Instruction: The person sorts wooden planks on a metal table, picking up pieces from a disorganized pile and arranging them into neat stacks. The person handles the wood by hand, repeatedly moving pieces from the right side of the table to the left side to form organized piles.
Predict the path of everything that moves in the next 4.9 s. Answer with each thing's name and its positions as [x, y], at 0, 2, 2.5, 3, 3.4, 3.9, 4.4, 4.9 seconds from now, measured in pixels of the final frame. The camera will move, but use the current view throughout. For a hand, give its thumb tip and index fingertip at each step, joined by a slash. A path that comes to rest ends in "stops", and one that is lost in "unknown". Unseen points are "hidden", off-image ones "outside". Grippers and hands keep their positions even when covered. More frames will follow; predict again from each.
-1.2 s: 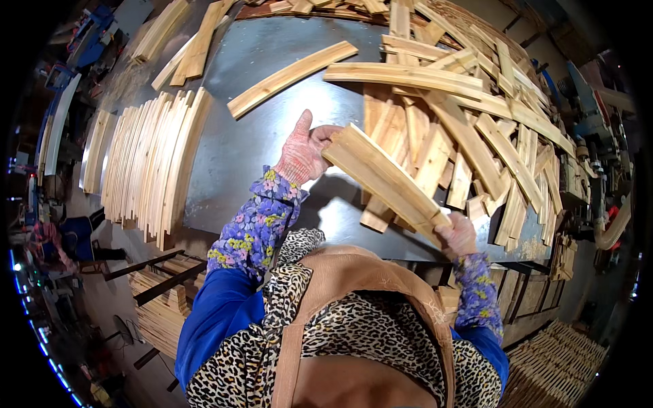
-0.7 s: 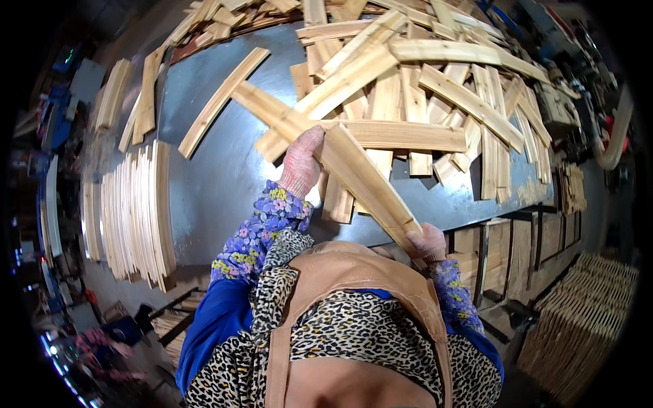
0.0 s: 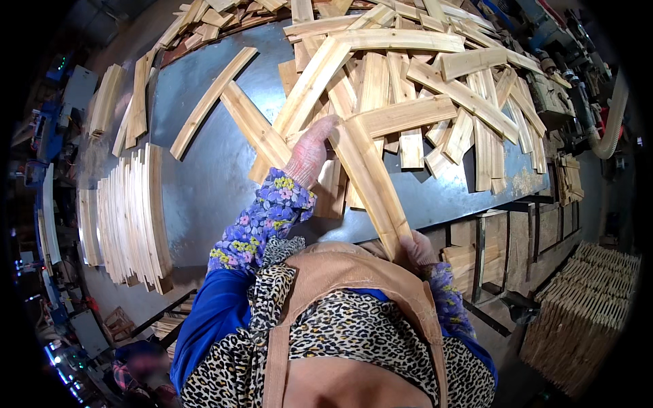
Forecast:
small bunch of wooden planks: [369, 189] [150, 196] [150, 196] hidden hidden hidden hidden hidden
wooden plank: [255, 124] [181, 134] [148, 199] [148, 199] hidden hidden hidden hidden
wooden plank: [304, 100] [304, 100] [222, 118] [162, 190] [162, 190] [162, 190] hidden hidden
long pale wooden plank: [398, 41] [398, 41] [398, 41] [398, 41] [398, 41] [292, 108] [170, 200] hidden
wooden plank: [403, 116] [403, 116] [403, 116] [403, 116] [371, 132] [313, 141] [175, 203] [175, 203]
long wooden plank: hidden hidden hidden hidden [358, 23] [358, 23] [361, 34] [296, 109]
left hand: [331, 119]/[338, 118] [178, 251]/[157, 242] [181, 254]/[160, 238] [172, 247]/[157, 238] [246, 173]/[235, 154] [265, 177]/[259, 168] [194, 260]/[175, 251] [205, 200]/[186, 187]
right hand: [399, 238]/[398, 236] [191, 158]/[197, 154] [257, 131]/[272, 103] [178, 219]/[186, 209] [381, 137]/[381, 145] [288, 185]/[301, 168] [387, 39]/[390, 54] [322, 118]/[328, 111]

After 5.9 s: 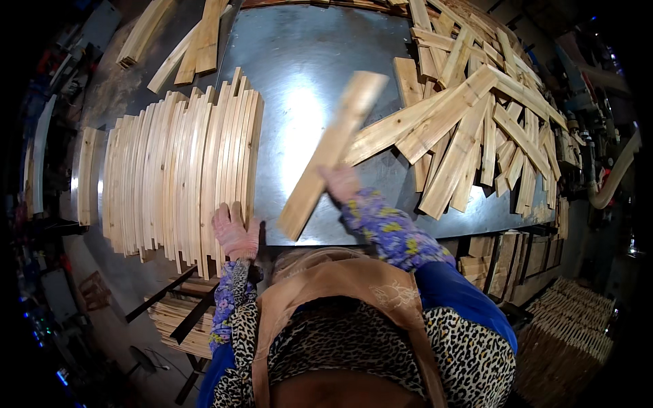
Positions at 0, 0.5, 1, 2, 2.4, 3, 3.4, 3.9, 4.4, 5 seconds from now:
wooden plank: [332, 153] [260, 158] [260, 158] hidden hidden hidden hidden hidden hidden hidden
long wooden plank: [398, 124] [398, 124] [396, 129] [273, 155] hidden hidden hidden hidden hidden hidden
wide wooden plank: [449, 112] [445, 114] [453, 135] [350, 130] [267, 164] hidden hidden hidden hidden hidden
large bundle of pale planks: [214, 173] [214, 173] [214, 173] [214, 173] [229, 189] [225, 180] [266, 148] [258, 137] [170, 51] [217, 214]
left hand: [255, 219]/[236, 204] [266, 214]/[249, 194] [367, 155]/[357, 143] [264, 233]/[247, 212] [224, 239]/[198, 236] [194, 258]/[187, 246] [235, 202]/[228, 198] [217, 169]/[218, 146] [124, 142]/[112, 103] [201, 242]/[201, 233]
right hand: [316, 169]/[320, 173] [415, 140]/[436, 137] [448, 164]/[448, 165] [352, 159]/[377, 148] [254, 193]/[291, 164] [276, 172]/[289, 152] [322, 92]/[317, 99] [335, 81]/[309, 91] [345, 5]/[310, 1] [310, 194]/[292, 194]

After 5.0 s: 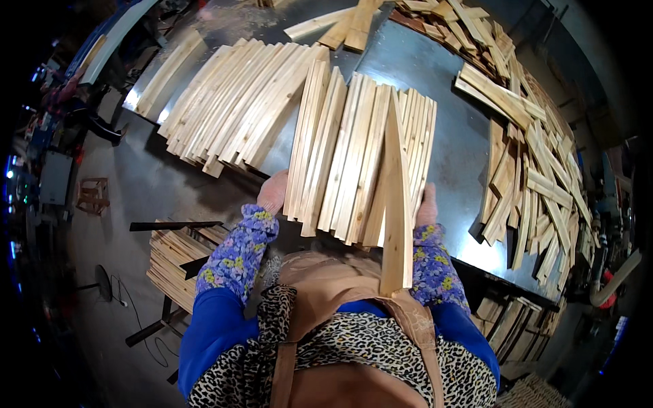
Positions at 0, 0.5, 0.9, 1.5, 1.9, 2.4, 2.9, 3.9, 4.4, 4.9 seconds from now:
large bundle of pale planks: [357, 158] [346, 125] [344, 116] [323, 118] [316, 125] [309, 115] stops
long wooden plank: [396, 194] [315, 155] [322, 108] [305, 102] [306, 114] [358, 104] [358, 131] [344, 119] [344, 119] hidden
wooden plank: [495, 92] [495, 92] [495, 92] [495, 92] [495, 92] [495, 92] [495, 92] [425, 111] [351, 121] [351, 121]
knotty wooden plank: hidden [453, 117] [453, 117] [453, 117] [453, 117] [453, 117] [453, 117] [453, 117] [453, 117] [436, 95]
left hand: [299, 181]/[297, 175] [293, 123]/[294, 129] [309, 148]/[287, 141] [253, 175]/[243, 167] [283, 165]/[273, 166] [342, 171]/[335, 165] [331, 171]/[323, 153] [323, 180]/[333, 156] [319, 173]/[312, 151] [409, 152]/[405, 144]
right hand: [427, 182]/[406, 178] [371, 144]/[379, 145] [351, 141]/[354, 137] [348, 148]/[337, 141] [350, 140]/[342, 141] [370, 127]/[345, 139] [422, 159]/[419, 164] [444, 146]/[445, 139] [352, 153]/[353, 147] [431, 102]/[434, 101]

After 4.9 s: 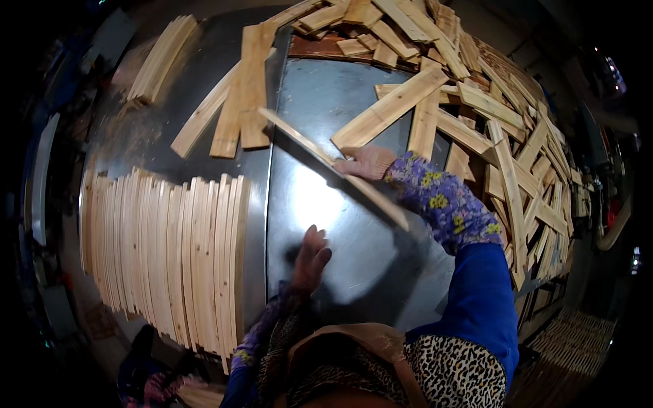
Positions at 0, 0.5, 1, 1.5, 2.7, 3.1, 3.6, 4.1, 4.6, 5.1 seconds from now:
knotty wooden plank: [335, 168] [304, 182] [322, 180] [311, 182] [228, 250] hidden hidden hidden hidden hidden
wooden plank: [390, 107] [385, 126] [332, 177] [322, 184] [236, 250] hidden hidden hidden hidden hidden
wooden plank: [424, 117] [424, 117] [417, 119] [320, 206] [246, 266] hidden hidden hidden hidden hidden
wooden plank: [464, 135] [464, 135] [464, 135] [464, 135] [423, 18] [434, 27] hidden hidden hidden hidden
wooden plank: [408, 93] [408, 93] [408, 93] [408, 93] [422, 92] [420, 90] [255, 244] [253, 252] hidden hidden
long wooden plank: [512, 194] [512, 194] [512, 194] [512, 194] [512, 194] [512, 194] [512, 194] [505, 187] [477, 235] [389, 253]
long wooden plank: hidden hidden hidden hidden hidden hidden [535, 192] [535, 192] [525, 226] [424, 231]
left hand: [328, 250]/[324, 235] [312, 225]/[303, 222] [331, 240]/[315, 220] [344, 245]/[316, 217] [249, 327]/[221, 311] [236, 327]/[211, 315] [238, 313]/[218, 297] [262, 309]/[238, 285] [429, 283]/[424, 281] [356, 332]/[343, 317]
right hand: [340, 166]/[349, 149] [375, 133]/[383, 130] [407, 153]/[424, 141] [432, 154]/[434, 152] [435, 82]/[431, 90] [416, 91]/[414, 96] [274, 277]/[276, 268] [511, 243]/[525, 229] [496, 273]/[511, 266] [395, 289]/[407, 264]

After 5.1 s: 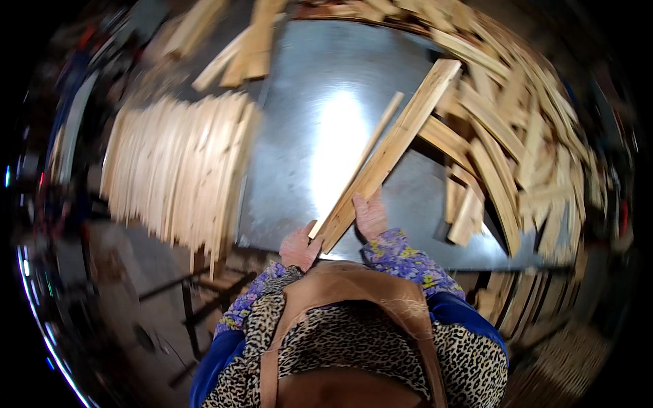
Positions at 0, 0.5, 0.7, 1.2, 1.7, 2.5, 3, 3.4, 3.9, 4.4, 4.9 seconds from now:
long wooden plank: [357, 163] [229, 182] [225, 171] hidden hidden hidden hidden hidden hidden hidden hidden
long wooden plank: [393, 148] [245, 174] [230, 156] [230, 156] [230, 156] [230, 156] [230, 156] [230, 156] [230, 156] hidden hidden
wooden plank: hidden hidden [482, 174] [470, 149] [417, 148] [387, 145] [382, 150] [361, 149] [263, 137] [240, 140] hidden
wooden plank: hidden hidden hidden [477, 150] [461, 125] [388, 153] [383, 150] [368, 150] [270, 135] [246, 141] hidden
wooden plank: [492, 120] [492, 120] [492, 120] [492, 120] [492, 120] [445, 91] [400, 144] [377, 147] [273, 132] [250, 142] hidden
wooden plank: hidden hidden hidden [435, 190] [435, 190] [435, 190] [443, 117] [381, 150] [282, 130] [254, 143] hidden
wooden plank: [447, 141] [447, 141] [447, 141] [447, 141] [447, 141] [447, 141] [447, 141] [436, 146] [328, 150] [258, 144] hidden
wide wooden plank: hidden hidden hidden hidden hidden hidden hidden hidden hidden [427, 120] [431, 136]
left hand: [319, 237]/[311, 223] [257, 254]/[233, 236] [240, 241]/[220, 226] [375, 192]/[367, 176] [411, 159]/[405, 156] [373, 147]/[391, 155] [370, 143]/[397, 155] [355, 150]/[373, 155] [276, 188]/[257, 167] [253, 197]/[238, 177] [396, 163]/[386, 152]
right hand: [358, 194]/[375, 176] [234, 226]/[245, 209] [319, 191]/[326, 174] [475, 204]/[483, 193] [475, 162]/[484, 146] [474, 139]/[475, 114] [437, 130]/[454, 112] [411, 160]/[415, 143] [323, 149]/[331, 142] [341, 145]/[343, 130] [419, 189]/[419, 181]

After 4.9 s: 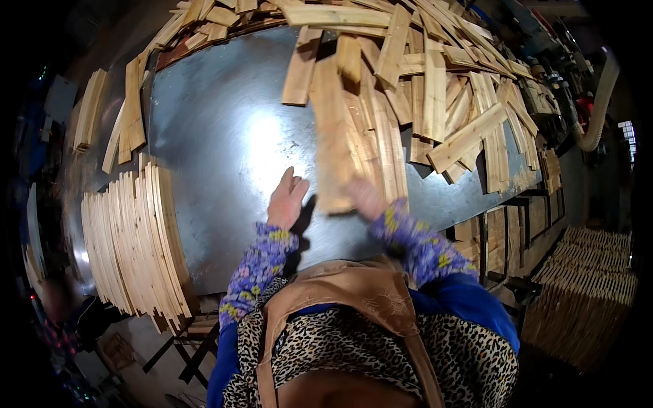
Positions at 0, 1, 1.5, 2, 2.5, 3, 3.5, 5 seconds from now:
wide wooden plank: [332, 138] [179, 235] [179, 235] [179, 235] hidden hidden hidden hidden
wide wooden plank: [365, 143] [252, 201] [213, 211] [189, 209] [185, 219] [159, 207] hidden hidden
pair of wooden planks: [390, 148] [390, 148] [341, 130] [282, 185] [219, 216] [172, 206] [172, 213] hidden
pale wooden plank: [337, 16] [337, 16] [337, 16] [337, 16] [337, 16] [337, 16] [314, 52] [186, 220]
left hand: [304, 183]/[293, 173] [253, 219]/[250, 214] [212, 256]/[201, 251] [203, 256]/[198, 253] [213, 273]/[208, 264] [186, 244]/[175, 234] [253, 149]/[246, 140] [218, 289]/[200, 281]
right hand: [343, 196]/[341, 185] [261, 225]/[258, 215] [361, 179]/[373, 156] [298, 221]/[302, 208] [222, 206]/[231, 190] [199, 250]/[196, 223] [307, 91]/[302, 94] [210, 234]/[213, 221]

